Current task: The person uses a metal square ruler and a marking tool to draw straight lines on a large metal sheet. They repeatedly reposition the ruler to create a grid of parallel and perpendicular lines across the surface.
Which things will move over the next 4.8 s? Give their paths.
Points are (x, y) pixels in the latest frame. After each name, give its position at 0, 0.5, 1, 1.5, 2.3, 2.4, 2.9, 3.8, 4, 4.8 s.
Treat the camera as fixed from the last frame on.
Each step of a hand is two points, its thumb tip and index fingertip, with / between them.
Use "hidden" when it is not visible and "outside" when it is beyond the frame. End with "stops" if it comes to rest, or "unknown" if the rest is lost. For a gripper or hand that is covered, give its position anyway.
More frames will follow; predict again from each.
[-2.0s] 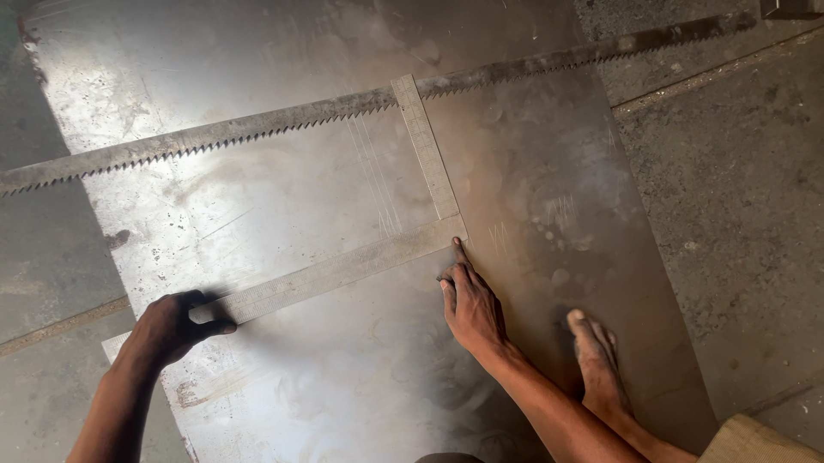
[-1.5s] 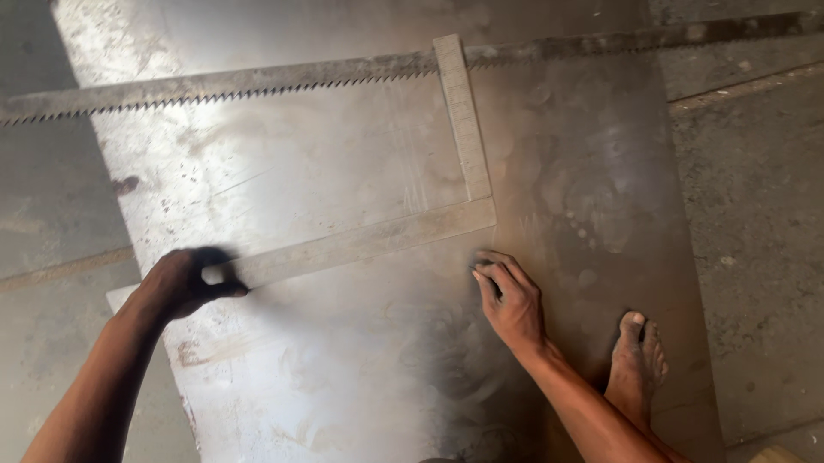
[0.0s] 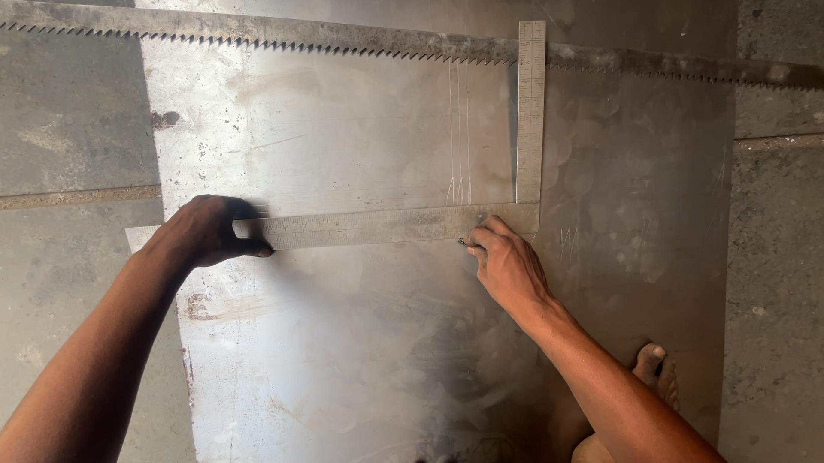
small metal marking tool: (466, 242) (465, 243) (468, 249) (470, 246) (469, 245) (466, 245) (465, 266) (437, 246) (448, 312) (446, 264)
right hand: (475, 249)/(472, 247) (470, 250)/(469, 244) (466, 255)/(466, 244) (466, 253)/(467, 241) (465, 252)/(466, 241) (463, 250)/(463, 241) (461, 280)/(462, 265) (447, 267)/(449, 265) (445, 315)/(446, 309) (439, 281)/(439, 268)

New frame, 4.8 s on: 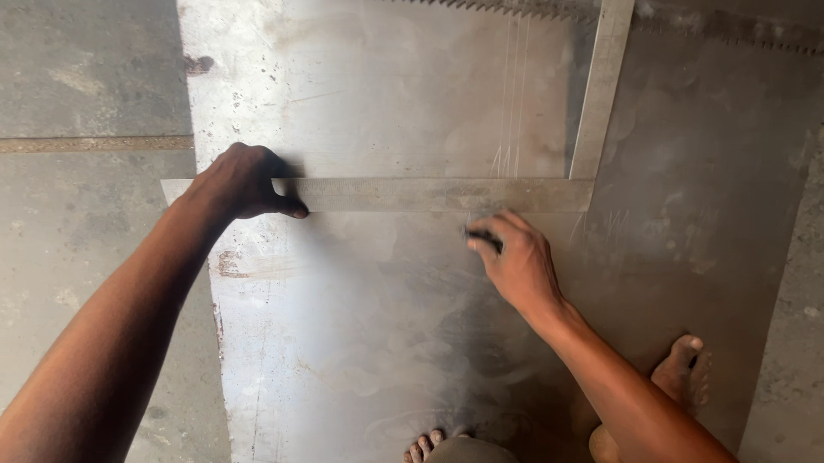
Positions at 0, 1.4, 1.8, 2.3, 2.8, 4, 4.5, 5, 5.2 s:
L-shaped metal square ruler: (457, 194) (452, 197) (456, 193) (453, 192) (460, 181) (459, 176) (310, 215) (322, 207) (324, 208)
small metal marking tool: (479, 235) (466, 286) (447, 221) (440, 219) (446, 271) (441, 285) (395, 265) (423, 295) (428, 298)
left hand: (299, 218)/(291, 200) (296, 215)/(289, 195) (299, 215)/(292, 196) (303, 212)/(293, 197) (302, 201)/(293, 178) (309, 209)/(283, 186) (200, 233)/(178, 222) (199, 232)/(186, 218) (205, 231)/(194, 216)
right hand: (470, 252)/(471, 239) (464, 297)/(466, 294) (442, 230)/(445, 215) (439, 228)/(437, 215) (442, 284)/(443, 282) (440, 291)/(442, 287) (397, 269)/(401, 269) (423, 305)/(421, 294) (427, 306)/(430, 293)

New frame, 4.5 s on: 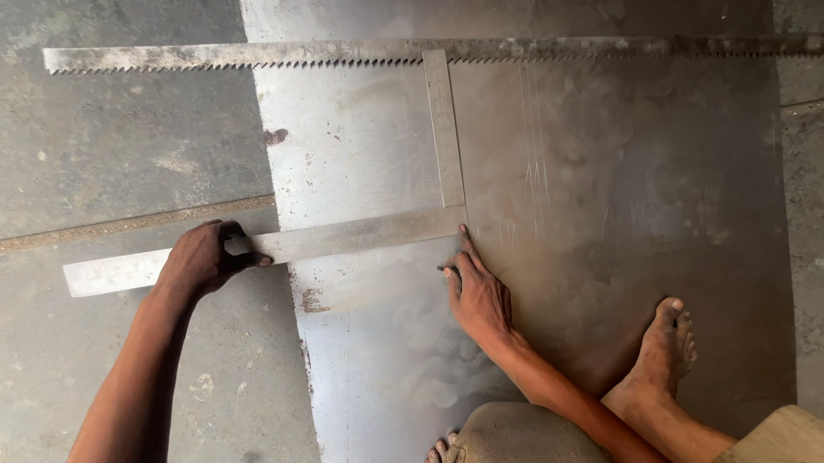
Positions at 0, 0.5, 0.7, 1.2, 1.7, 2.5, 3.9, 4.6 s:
small metal marking tool: (445, 269) (472, 292) (477, 295) (397, 256) (407, 248) (415, 257) (385, 239) (376, 239)
left hand: (267, 260)/(243, 254) (264, 260)/(248, 250) (269, 260)/(254, 249) (275, 262)/(262, 258) (272, 259)/(261, 252) (276, 261)/(263, 255) (279, 250)/(265, 242) (280, 249)/(265, 244)
right hand: (448, 271)/(451, 271) (473, 301)/(471, 291) (477, 302)/(478, 289) (397, 265)/(395, 251) (406, 256)/(405, 244) (413, 265)/(411, 253) (391, 245)/(390, 239) (383, 245)/(380, 237)

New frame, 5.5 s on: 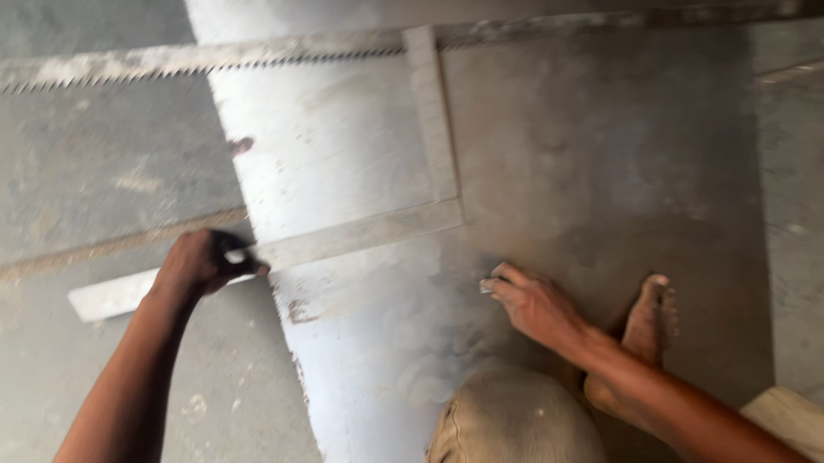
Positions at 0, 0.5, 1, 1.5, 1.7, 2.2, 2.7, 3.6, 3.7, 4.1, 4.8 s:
L-shaped metal square ruler: (363, 233) (369, 197) (583, 206) (602, 259) (599, 261) (612, 261) stops
small metal marking tool: (488, 286) outside (715, 261) (738, 301) (742, 300) (722, 270) (721, 323) (713, 275) (716, 330) (720, 271) (723, 300)
left hand: (263, 270)/(249, 259) (294, 200)/(270, 189) (520, 232)/(504, 214) (541, 278)/(521, 256) (541, 280)/(520, 257) (550, 280)/(532, 259) (551, 282)/(536, 256) (547, 288)/(531, 261) (547, 286)/(531, 260) (543, 287)/(527, 263) (548, 285)/(533, 258)
right hand: (501, 293)/(486, 283) outside/(821, 274) (709, 264)/(707, 250) (731, 302)/(731, 288) (735, 300)/(733, 288) (722, 275)/(722, 266) (722, 334)/(720, 329) (712, 282)/(707, 274) (719, 335)/(712, 330) (720, 277)/(720, 266) (722, 304)/(720, 293)

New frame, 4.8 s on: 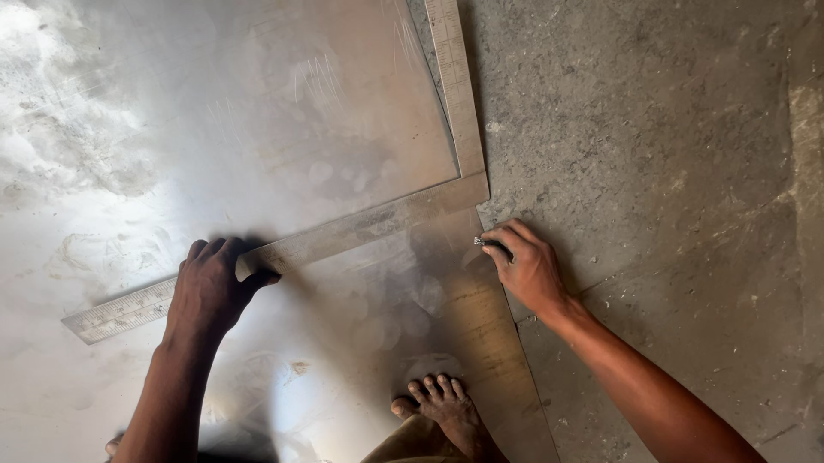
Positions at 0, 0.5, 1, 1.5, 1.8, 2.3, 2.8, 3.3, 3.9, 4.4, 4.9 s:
L-shaped metal square ruler: (363, 226) (367, 230) (369, 228) (370, 223) (371, 226) (374, 233) (367, 249) (362, 253) (361, 268) (369, 263) (363, 270)
small metal marking tool: (488, 243) (475, 221) (471, 216) (477, 220) (479, 221) (466, 268) (456, 267) (479, 282) (439, 264) (478, 324) (429, 268)
left hand: (275, 278)/(255, 247) (280, 280)/(258, 250) (281, 279)/(263, 248) (279, 278)/(255, 248) (280, 279)/(256, 247) (282, 288)/(254, 257) (224, 322)/(208, 291) (224, 322)/(210, 294) (228, 340)/(214, 316) stops
right hand: (487, 248)/(486, 235) (474, 230)/(473, 216) (477, 221)/(475, 215) (477, 233)/(479, 221) (477, 226)/(478, 215) (464, 268)/(461, 266) (459, 270)/(463, 267) (483, 295)/(479, 280) (437, 270)/(437, 258) (490, 329)/(482, 327) (429, 276)/(427, 262)

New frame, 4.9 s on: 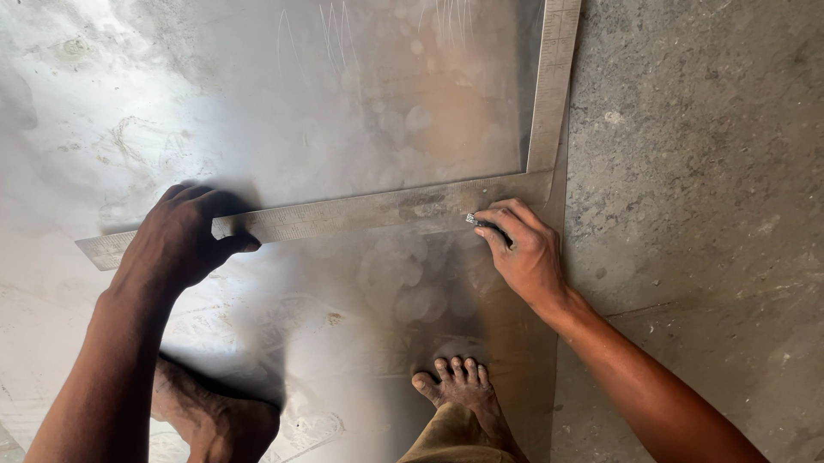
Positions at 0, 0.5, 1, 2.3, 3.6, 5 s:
small metal marking tool: (482, 223) (490, 269) (485, 218) (490, 220) (486, 267) (476, 248)
right hand: (479, 231)/(481, 216) (494, 281)/(492, 281) (488, 228)/(487, 219) (487, 227)/(490, 213) (501, 270)/(493, 277) (473, 251)/(473, 237)

